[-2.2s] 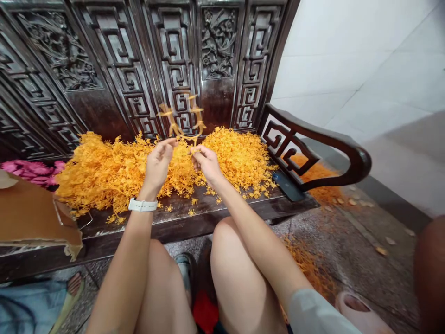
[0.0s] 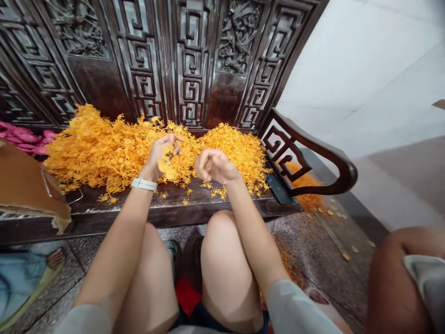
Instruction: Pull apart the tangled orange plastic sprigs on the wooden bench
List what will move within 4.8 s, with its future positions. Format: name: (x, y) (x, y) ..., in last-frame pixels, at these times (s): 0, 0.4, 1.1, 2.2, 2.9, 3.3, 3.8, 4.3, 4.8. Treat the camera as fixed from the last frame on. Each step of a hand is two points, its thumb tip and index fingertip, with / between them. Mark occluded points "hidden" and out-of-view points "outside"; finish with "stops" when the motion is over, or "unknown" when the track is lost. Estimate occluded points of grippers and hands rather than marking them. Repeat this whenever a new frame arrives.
orange plastic flower sprig: (168, 160) (185, 177) (165, 146) (175, 125) (171, 140) (149, 134) (193, 138) stops
left hand: (174, 134)/(180, 142) (196, 152)/(193, 165) (167, 130)/(167, 143) (177, 134)/(175, 132) (164, 136)/(164, 134) (154, 135)/(153, 136) (189, 143)/(192, 142) stops
right hand: (205, 155)/(195, 165) (193, 143)/(195, 145) (194, 236)/(185, 216) (200, 138)/(198, 145) (193, 151)/(200, 154) (241, 239)/(225, 218) (206, 138)/(200, 147) (186, 157)/(186, 153) (186, 154)/(192, 160)

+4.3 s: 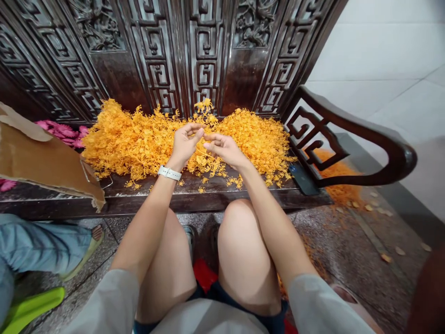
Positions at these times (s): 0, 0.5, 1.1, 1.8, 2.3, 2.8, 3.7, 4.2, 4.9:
orange plastic flower sprig: (204, 123) (207, 124) (192, 136) (193, 120) (196, 127) (193, 132) (188, 128) (216, 136) (203, 134)
left hand: (207, 128)/(205, 128) (207, 128)/(205, 129) (184, 131)/(184, 129) (199, 126)/(195, 125) (200, 127)/(195, 127) (190, 131)/(190, 131) (187, 125)/(185, 132) (212, 136)/(211, 139) (201, 130)/(197, 137)
right hand: (202, 145)/(203, 141) (203, 142)/(208, 148) (206, 148)/(210, 154) (238, 116)/(226, 125) (200, 150)/(207, 155) (283, 155)/(264, 168) (235, 166)/(237, 160) (246, 125)/(239, 130) (232, 140)/(225, 145)

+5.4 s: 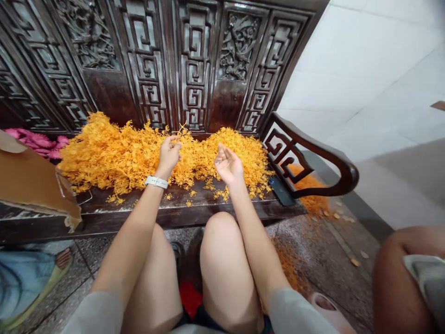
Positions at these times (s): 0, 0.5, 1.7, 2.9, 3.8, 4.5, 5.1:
orange plastic flower sprig: (181, 138) (178, 126) (207, 158) (203, 155) (198, 157) (185, 157) (194, 156)
left hand: (181, 141)/(180, 138) (189, 137)/(180, 127) (208, 147)/(208, 156) (206, 151)/(203, 156) (200, 152)/(198, 159) (183, 147)/(182, 150) (192, 150)/(190, 154)
right hand: (227, 146)/(222, 143) (207, 148)/(195, 156) (208, 154)/(214, 141) (203, 156)/(207, 152) (198, 158)/(207, 163) (228, 141)/(226, 148) (215, 194)/(206, 190)

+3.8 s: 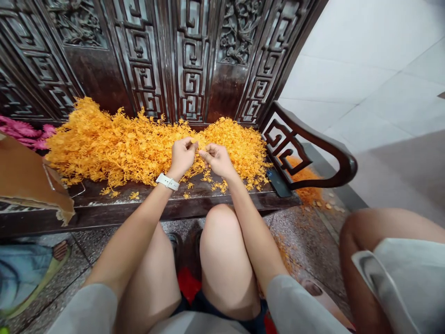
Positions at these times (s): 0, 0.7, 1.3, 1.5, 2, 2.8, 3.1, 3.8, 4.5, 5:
orange plastic flower sprig: (197, 148) (183, 149) (192, 147) (194, 145) (204, 145) (207, 147) (195, 143) (201, 147) (193, 141) (178, 126)
left hand: (199, 143)/(196, 151) (180, 138)/(179, 141) (190, 141)/(188, 145) (191, 142)/(190, 146) (200, 143)/(198, 149) (214, 149)/(206, 155) (193, 147)/(194, 152) (200, 146)/(191, 156) (192, 141)/(190, 150) (177, 119)/(185, 128)
right hand: (197, 149)/(205, 155) (228, 131)/(226, 139) (215, 187)/(206, 183) (247, 138)/(230, 142) (211, 140)/(213, 139) (206, 147)/(210, 155) (244, 276)/(243, 269) (204, 146)/(206, 144) (231, 180)/(215, 183) (212, 143)/(207, 145)

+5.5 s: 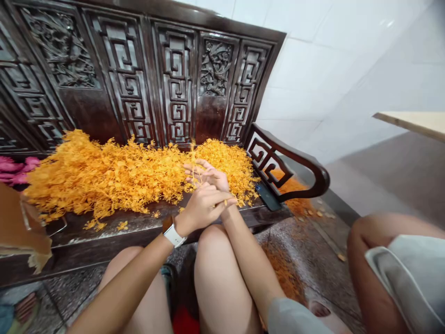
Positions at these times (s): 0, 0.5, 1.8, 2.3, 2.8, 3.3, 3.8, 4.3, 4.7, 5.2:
orange plastic flower sprig: (195, 169) (214, 167) (167, 160) (175, 150) (176, 151) (186, 170) (178, 153) (189, 165) (191, 167) (200, 158)
left hand: (230, 197)/(231, 198) (229, 210)/(233, 207) (166, 150)/(163, 157) (167, 149)/(162, 156) (164, 154)/(162, 157) (169, 155)/(168, 157) (172, 154)/(171, 157) (190, 165)/(185, 164) (199, 167)/(194, 167) (198, 171)/(193, 173)

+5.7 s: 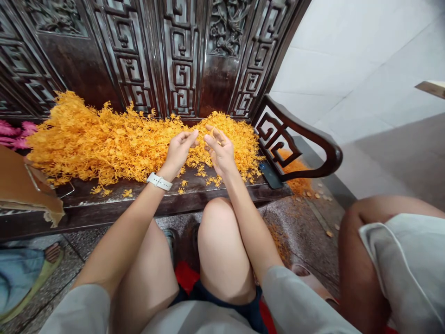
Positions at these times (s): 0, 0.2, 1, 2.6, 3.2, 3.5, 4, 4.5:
orange plastic flower sprig: (202, 133) (200, 135) (186, 128) (248, 250) hidden hidden hidden hidden
left hand: (198, 131)/(197, 137) (196, 129)/(196, 137) (176, 128)/(171, 118) (191, 177)/(183, 174) (202, 170)/(203, 169) (205, 167)/(204, 171) (196, 157)/(195, 161) (178, 149)/(165, 133)
right hand: (204, 135)/(206, 127) (207, 133)/(210, 126) (208, 134)/(208, 136) (247, 255)/(248, 251) (226, 228)/(222, 227) (213, 212)/(210, 214) (203, 146)/(202, 147) (189, 135)/(191, 143)

